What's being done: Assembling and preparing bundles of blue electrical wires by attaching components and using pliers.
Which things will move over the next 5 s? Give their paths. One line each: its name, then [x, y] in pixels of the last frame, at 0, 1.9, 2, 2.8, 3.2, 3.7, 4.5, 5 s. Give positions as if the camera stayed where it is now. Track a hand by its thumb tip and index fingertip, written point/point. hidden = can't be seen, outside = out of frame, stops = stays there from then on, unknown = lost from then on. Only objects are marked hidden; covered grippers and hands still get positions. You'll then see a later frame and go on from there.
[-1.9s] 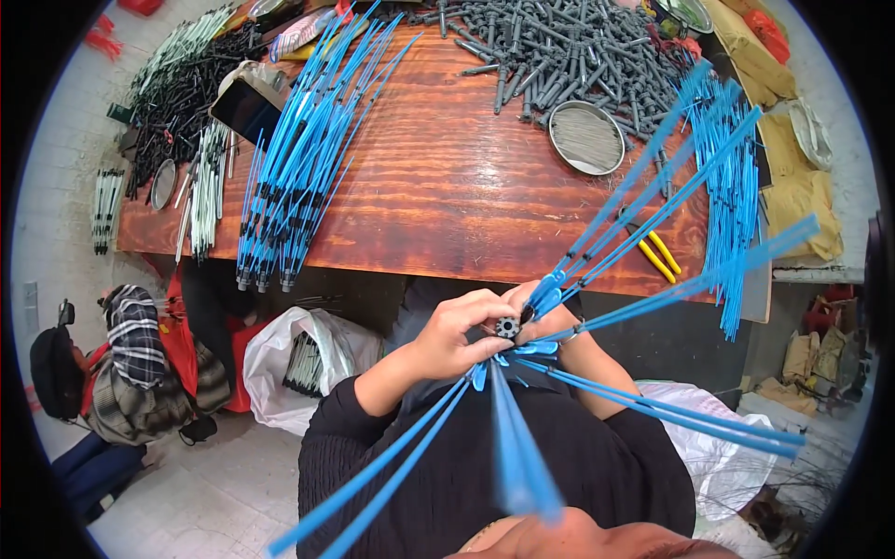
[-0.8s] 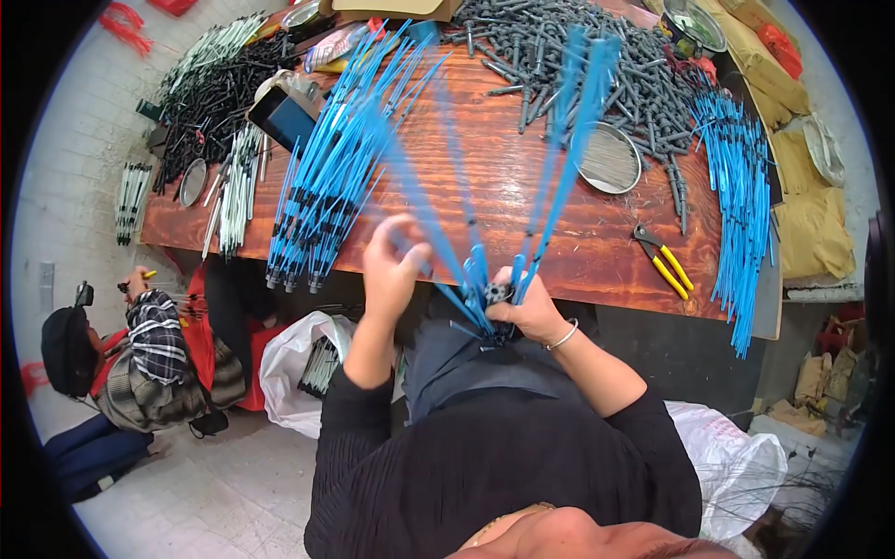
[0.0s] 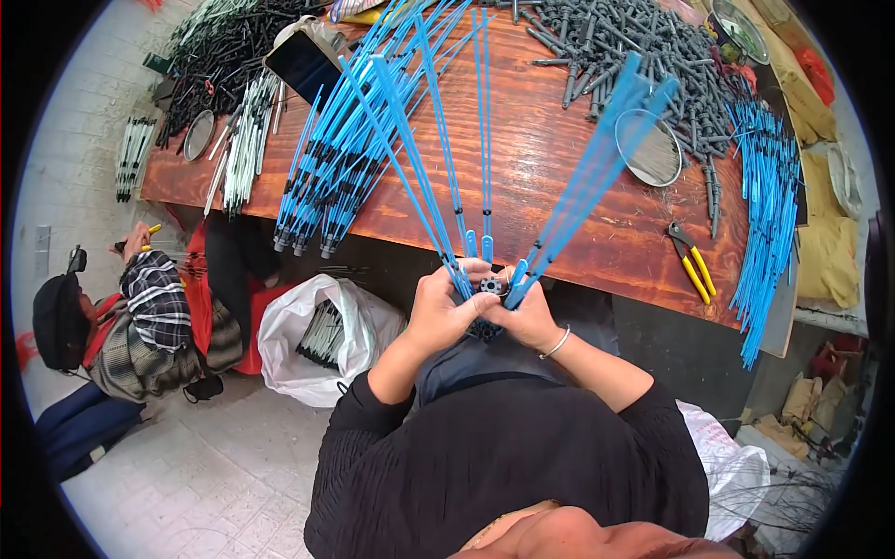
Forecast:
blue umbrella rib frame with gray hub: [489, 277] [462, 247] [463, 248] [462, 255] [469, 253] [488, 265] [465, 252] [459, 244]
left hand: [492, 296]/[478, 266] [492, 302]/[489, 274] [494, 297]/[488, 270] [491, 300]/[481, 286] [496, 296]/[485, 287] [510, 300]/[511, 289] [500, 291]/[490, 288] [496, 285]/[493, 276]
right hand: [485, 313]/[490, 287] [500, 300]/[492, 297] [502, 298]/[494, 294] [503, 296]/[495, 292] [526, 287]/[515, 282] [530, 308]/[525, 294] [586, 289]/[588, 284] [684, 279]/[687, 264]

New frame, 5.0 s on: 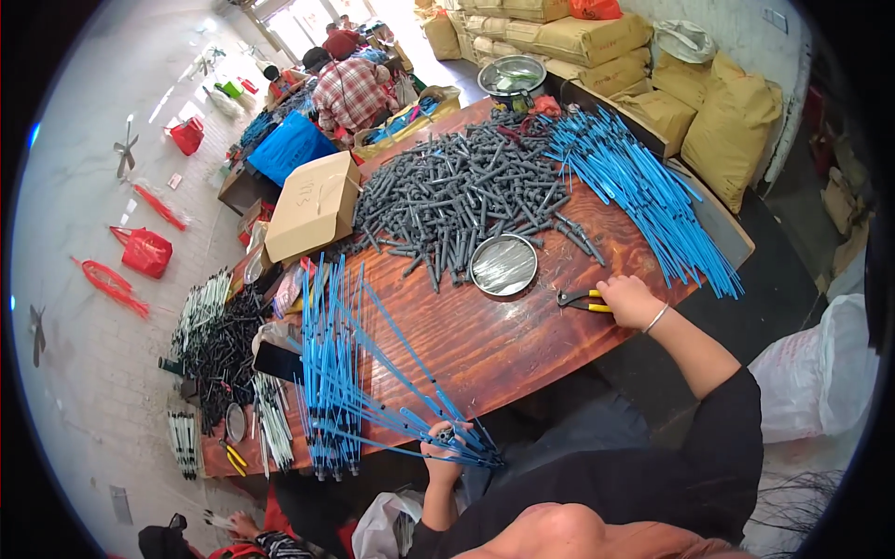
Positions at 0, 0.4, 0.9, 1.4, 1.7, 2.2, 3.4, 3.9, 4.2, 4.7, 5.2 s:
blue umbrella rib frame with gray hub: [420, 422] [444, 421] [450, 447] [448, 444] [452, 444] [454, 447] [454, 450] [457, 448] [461, 446] [468, 446] [473, 444]
yellow-handled pliers: [593, 300] [602, 300] [509, 431] [510, 428] [510, 429] [504, 426] [508, 437] [522, 444] [516, 432] [520, 431] [528, 426]
left hand: [462, 432]/[456, 428] [477, 429]/[468, 428] [481, 458]/[476, 435] [482, 454]/[473, 433] [489, 456]/[478, 432] [486, 459]/[478, 435] [485, 468]/[476, 443] [487, 461]/[473, 444] [493, 456]/[473, 440] [505, 456]/[475, 440] [505, 444]/[482, 439]
right hand: [615, 306]/[606, 294] [623, 311]/[620, 304] [527, 434]/[501, 418] [532, 431]/[506, 416] [529, 431]/[503, 414] [524, 423]/[496, 406] [530, 465]/[538, 470] [532, 444]/[534, 436] [546, 428]/[525, 412] [548, 430]/[527, 415] [544, 426]/[549, 411]

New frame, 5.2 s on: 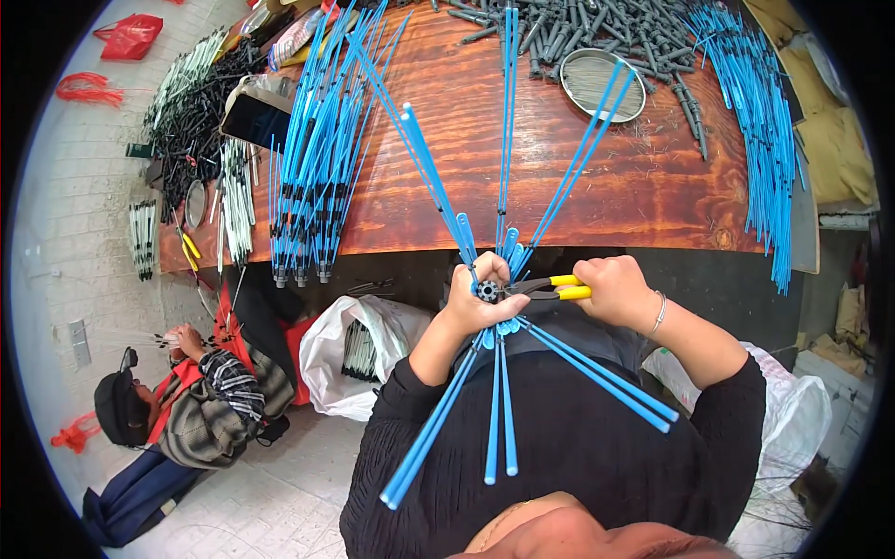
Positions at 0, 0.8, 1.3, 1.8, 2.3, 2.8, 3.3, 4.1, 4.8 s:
blue umbrella rib frame with gray hub: [489, 289] [454, 181] [497, 157] [367, 124] [362, 125] hidden hidden hidden hidden
yellow-handled pliers: [554, 288] [677, 193] stops
bunch of blue ribs with black tips: hidden hidden hidden hidden hidden hidden hidden [805, 85] [627, 90]
left hand: [528, 304]/[500, 284] [489, 213]/[484, 231] [443, 225]/[375, 180] [404, 173]/[364, 132] [437, 160]/[403, 119] [468, 6]/outside [524, 149]/[536, 130] [463, 214]/[463, 208] [525, 105]/[551, 126]
right hand: [571, 297]/[585, 282] [622, 231]/[633, 191] [496, 291]/[497, 244] [523, 264]/[519, 247] [514, 288]/[505, 270] [450, 188]/[410, 183] [587, 248]/[576, 222] [800, 135]/[799, 138] [688, 185]/[689, 186]

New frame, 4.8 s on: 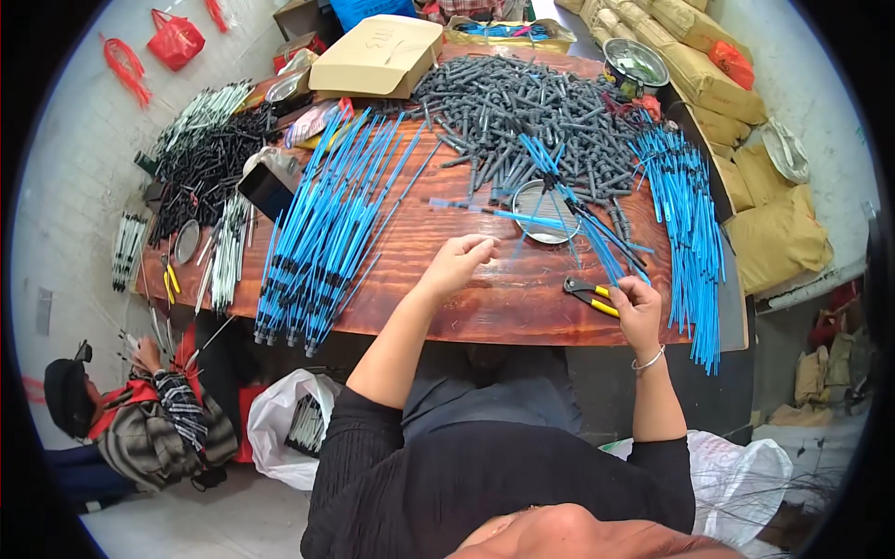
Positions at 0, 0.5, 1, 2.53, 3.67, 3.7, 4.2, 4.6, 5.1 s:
bunch of blue ribs with black tips: [566, 217] [545, 248] [545, 215] [476, 233] [456, 263] [456, 263] [478, 277] [470, 287] [509, 266]
left hand: [483, 227]/[502, 245] [443, 228]/[419, 240] [438, 254]/[434, 258] [458, 222]/[459, 209] [452, 214]/[461, 216] [461, 212]/[468, 212] [447, 231]/[448, 226] [454, 275]/[462, 267] [483, 229]/[485, 213]
right hand: [610, 292]/[611, 293] [605, 332]/[609, 331] [585, 244]/[588, 239] [542, 321]/[535, 325] [561, 311]/[568, 315] [562, 314]/[569, 318] [622, 248]/[625, 253] [701, 188]/[700, 194] [567, 294]/[563, 293]

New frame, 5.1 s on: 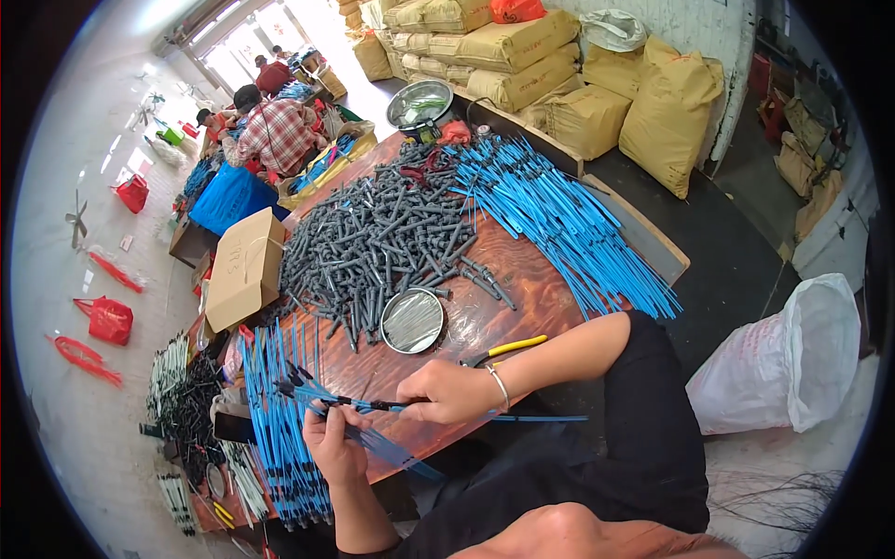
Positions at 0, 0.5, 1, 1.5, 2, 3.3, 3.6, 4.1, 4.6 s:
bunch of blue ribs with black tips: [357, 423] [350, 446] [354, 430] [358, 427] [349, 489] [337, 459] [347, 432] [338, 464] [308, 433]
left hand: [326, 409]/[324, 395] [319, 447]/[319, 439] [332, 414]/[330, 406] [328, 434]/[325, 423] [311, 521]/[316, 519] [297, 456]/[292, 443] [311, 436]/[307, 420] [300, 468]/[297, 451] [248, 436]/[280, 399]
right hand: [410, 414]/[417, 409] [534, 165]/[537, 166] [446, 204]/[449, 196] [584, 430]/[558, 435] [524, 178]/[531, 178] [437, 169]/[438, 161] [397, 428]/[391, 415] [509, 201]/[514, 202] [450, 338]/[454, 340]

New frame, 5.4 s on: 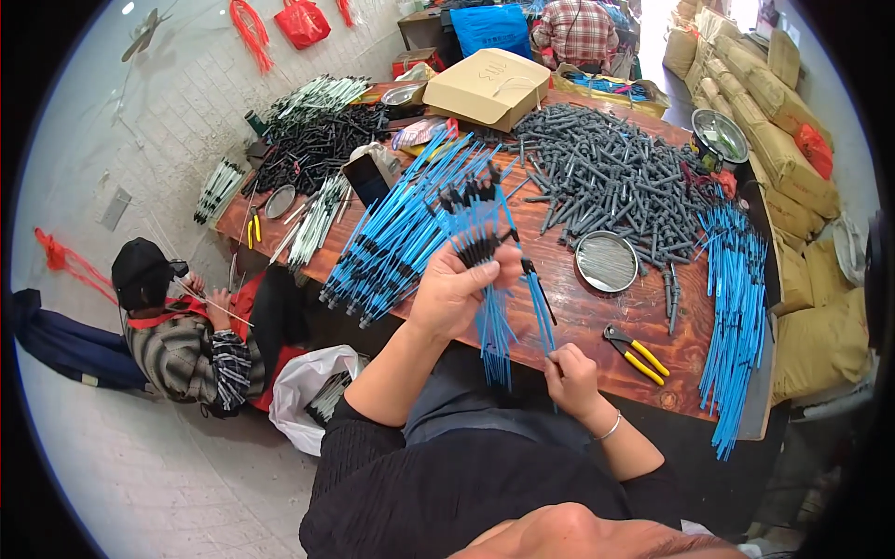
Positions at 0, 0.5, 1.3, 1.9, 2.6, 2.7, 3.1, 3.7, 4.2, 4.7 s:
bunch of blue ribs with black tips: [484, 273] [519, 336] [526, 405] [506, 385] [508, 403] [509, 390] [521, 349] stops
left hand: [495, 265]/[494, 231] [534, 372]/[552, 342] [526, 431]/[538, 431] [512, 407]/[522, 400] [515, 427]/[522, 422] [518, 407]/[526, 404] [525, 365]/[537, 357] stops
right hand: [548, 360]/[552, 359] [540, 363]/[560, 313] [528, 402]/[529, 374] [614, 258]/[614, 258] [609, 260]/[612, 258] [609, 259]/[614, 258] [593, 297]/[589, 288] [556, 351]/[556, 334] [555, 347]/[550, 332] [552, 348]/[547, 333]

